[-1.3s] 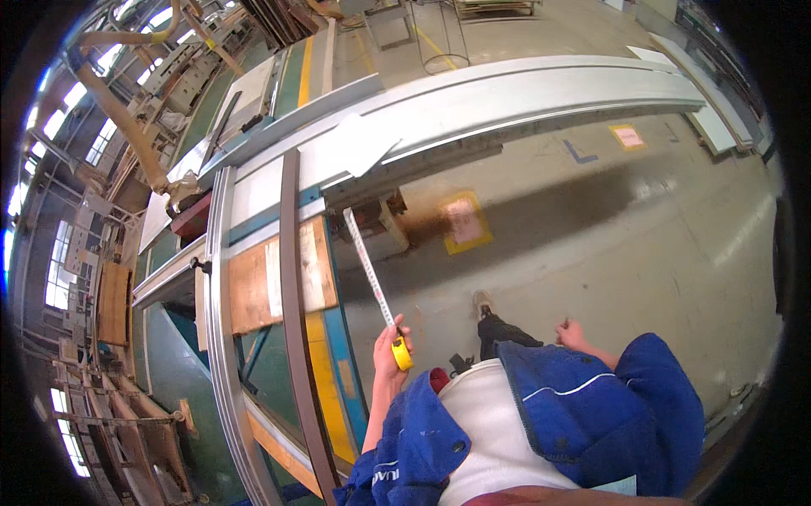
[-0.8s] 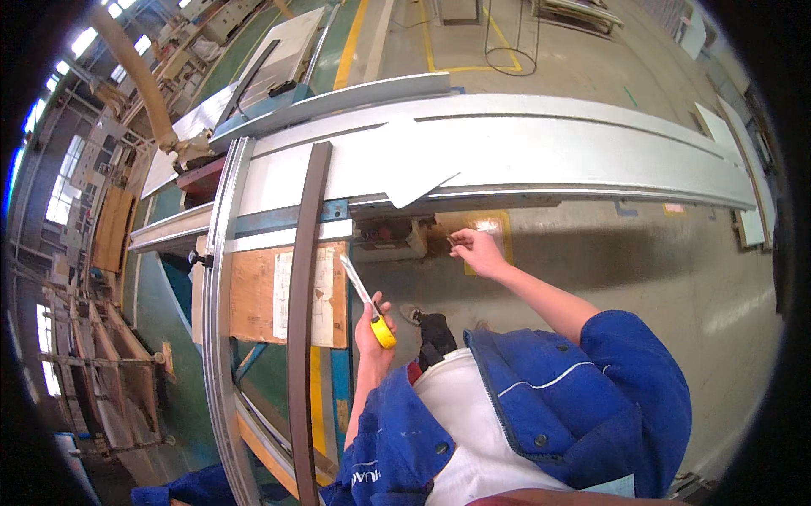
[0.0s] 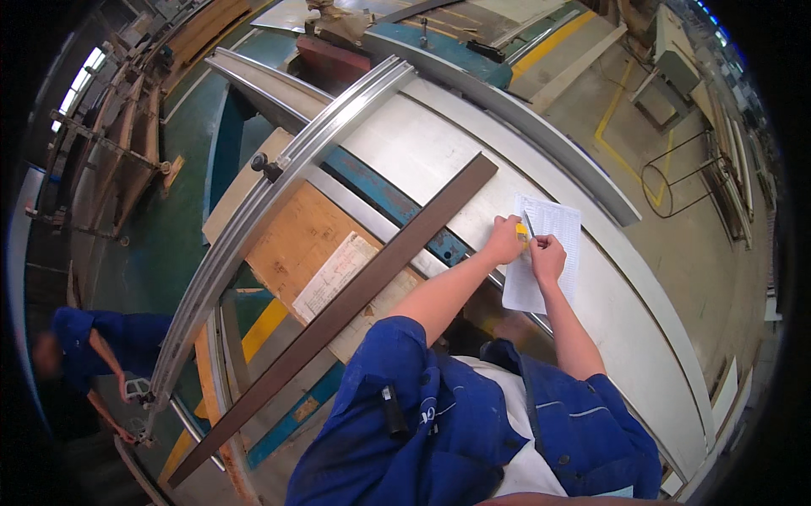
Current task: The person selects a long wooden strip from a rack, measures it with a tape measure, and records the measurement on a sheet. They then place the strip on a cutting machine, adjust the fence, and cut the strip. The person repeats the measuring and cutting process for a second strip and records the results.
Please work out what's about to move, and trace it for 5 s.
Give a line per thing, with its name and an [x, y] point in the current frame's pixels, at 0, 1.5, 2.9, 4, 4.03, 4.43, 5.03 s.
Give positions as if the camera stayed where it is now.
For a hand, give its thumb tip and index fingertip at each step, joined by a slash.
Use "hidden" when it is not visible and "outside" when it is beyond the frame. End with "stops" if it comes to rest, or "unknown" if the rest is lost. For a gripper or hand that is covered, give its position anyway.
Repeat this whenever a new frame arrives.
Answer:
dark pen: [530, 228] [497, 232] stops
fence stop with black knob: [266, 167] [267, 167] [237, 232] [239, 231] [238, 231] [237, 230] [231, 234]
left hand: [521, 244]/[516, 220] [267, 155]/[264, 148] [241, 235]/[232, 221] [246, 231]/[239, 219] [247, 230]/[239, 219] [253, 222]/[237, 217] [247, 228]/[233, 225]
right hand: [535, 240]/[538, 241] [297, 160]/[287, 148] [292, 166]/[290, 153] [261, 203]/[250, 195] [262, 203]/[251, 196] [261, 205]/[253, 198] [255, 212]/[251, 201]

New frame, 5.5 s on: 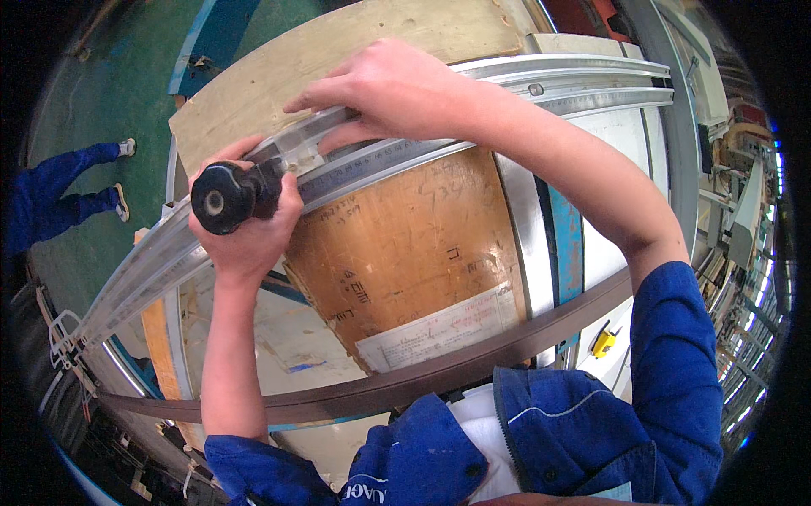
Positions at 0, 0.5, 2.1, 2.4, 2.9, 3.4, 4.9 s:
long dark brown wooden strip: [395, 386] [395, 386] [395, 386] [297, 389] [361, 376] [328, 339] [323, 228]
fence stop with black knob: [246, 187] [239, 190] [267, 176] [253, 160] [249, 190] stops
left hand: [289, 179]/[259, 162] [286, 190]/[260, 166] [279, 126]/[300, 148] [242, 102]/[258, 109] [209, 165]/[207, 144] [210, 384]/[218, 364] [168, 302]/[184, 287]
right hand: [334, 146]/[305, 109] [311, 175]/[279, 131] [467, 243]/[452, 210] [521, 326]/[524, 300] [495, 354]/[519, 324] [495, 319]/[498, 296] [483, 234]/[493, 188]

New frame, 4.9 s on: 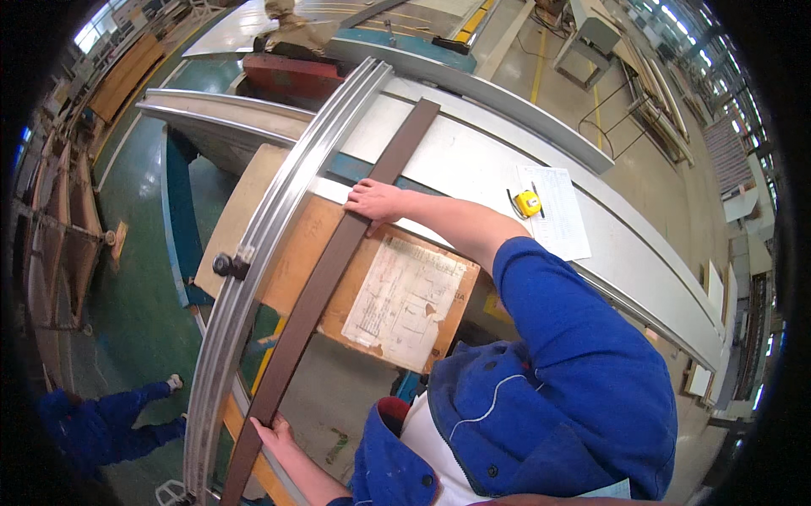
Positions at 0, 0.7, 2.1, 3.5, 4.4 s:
long dark brown wooden strip: [308, 310] [281, 276] [279, 268] [312, 206] [314, 204]
sliding saw table with aluminium crosscut fence: [332, 192] [332, 192] [332, 192] [375, 194] [372, 199]
left hand: [245, 419]/[254, 408] [231, 390]/[239, 384] [225, 386]/[234, 382] [355, 164]/[342, 144] [359, 162]/[348, 141]
right hand: [370, 233]/[346, 209] [342, 194]/[324, 177] [348, 176]/[331, 145] [341, 142]/[330, 120] [347, 136]/[336, 117]

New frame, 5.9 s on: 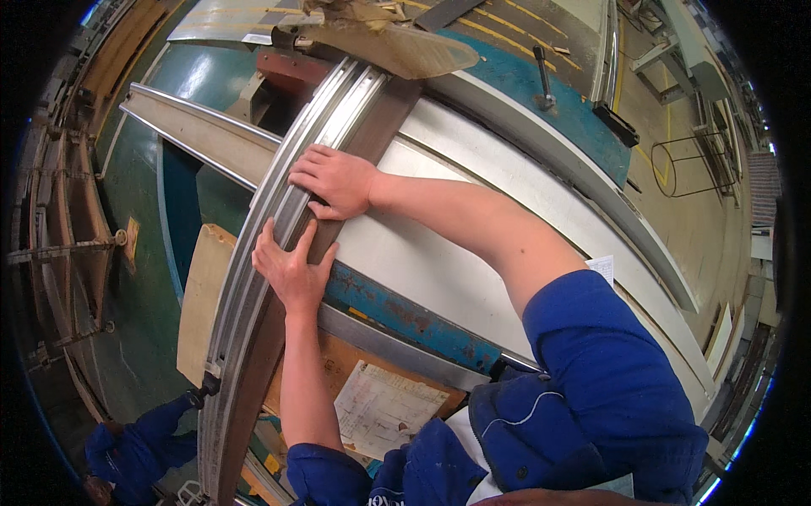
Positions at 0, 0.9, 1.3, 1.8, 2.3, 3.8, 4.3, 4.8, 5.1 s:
long dark brown wooden strip: [265, 354] [262, 362] [263, 372] [263, 361] [259, 364] [262, 434] hidden hidden hidden
sliding saw table with aluminium crosscut fence: [345, 326] [345, 326] [347, 330] [345, 328] [343, 329] [360, 349] stops
left hand: [331, 247]/[314, 223] [330, 244]/[313, 222] [330, 241]/[312, 220] [330, 241]/[311, 220] [331, 246]/[312, 224] [238, 493]/[231, 462] unknown
right hand: [315, 207]/[294, 179] [313, 201]/[293, 177] [312, 195]/[292, 173] [317, 192]/[296, 172] [321, 194]/[300, 173] [319, 350]/[288, 304] unknown

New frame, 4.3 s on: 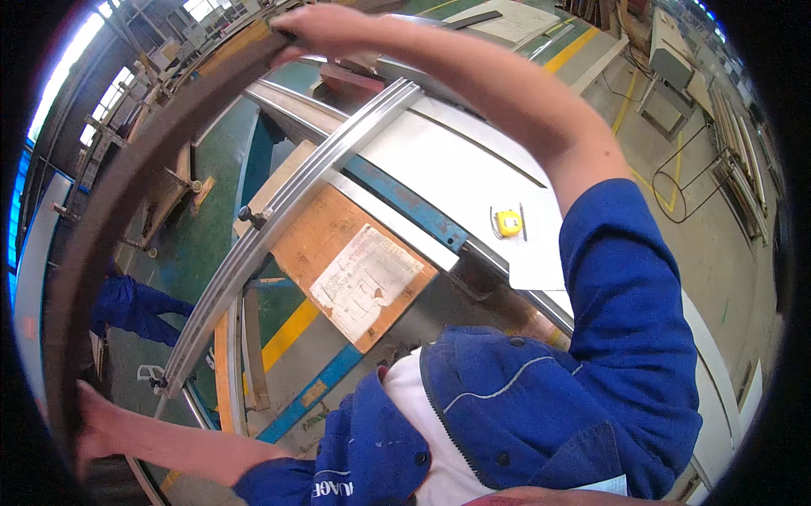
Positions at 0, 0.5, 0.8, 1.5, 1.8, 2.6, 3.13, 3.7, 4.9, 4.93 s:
long dark brown wooden strip: [124, 171] [170, 17] [143, 175] [181, 343] [250, 333] [275, 321] [293, 284] [286, 263] [281, 259] [280, 259]

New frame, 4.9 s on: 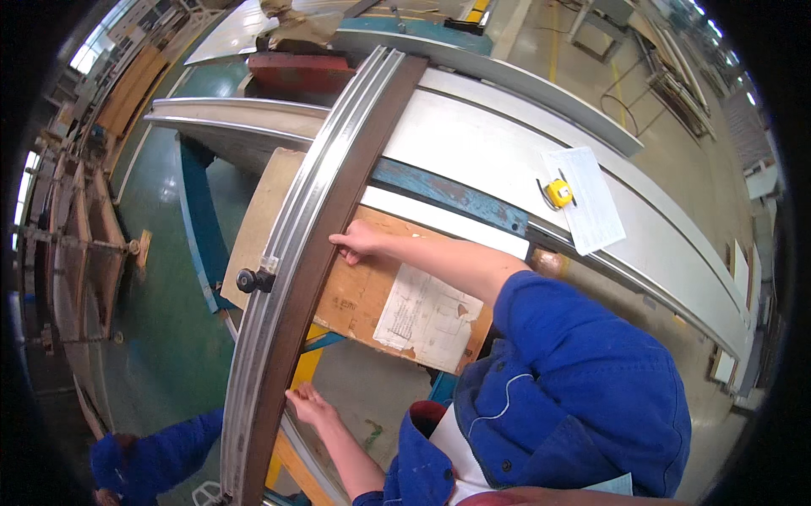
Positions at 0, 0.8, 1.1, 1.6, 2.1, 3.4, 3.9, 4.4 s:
long dark brown wooden strip: [298, 310] [314, 271] [314, 211] [348, 173] [347, 181] [342, 194] stops
sliding saw table with aluminium crosscut fence: [387, 201] [394, 198] [398, 155] [419, 138] [423, 147] stops
left hand: [286, 392]/[295, 386] [373, 164]/[365, 155] [379, 140]/[373, 129] [381, 155]/[367, 129] [376, 158]/[360, 137] [383, 151]/[367, 132] stops
right hand: [329, 238]/[344, 252] [354, 140]/[336, 123] [370, 119]/[357, 101] [366, 125]/[355, 108] [363, 126]/[353, 109] [366, 121]/[355, 105] stops

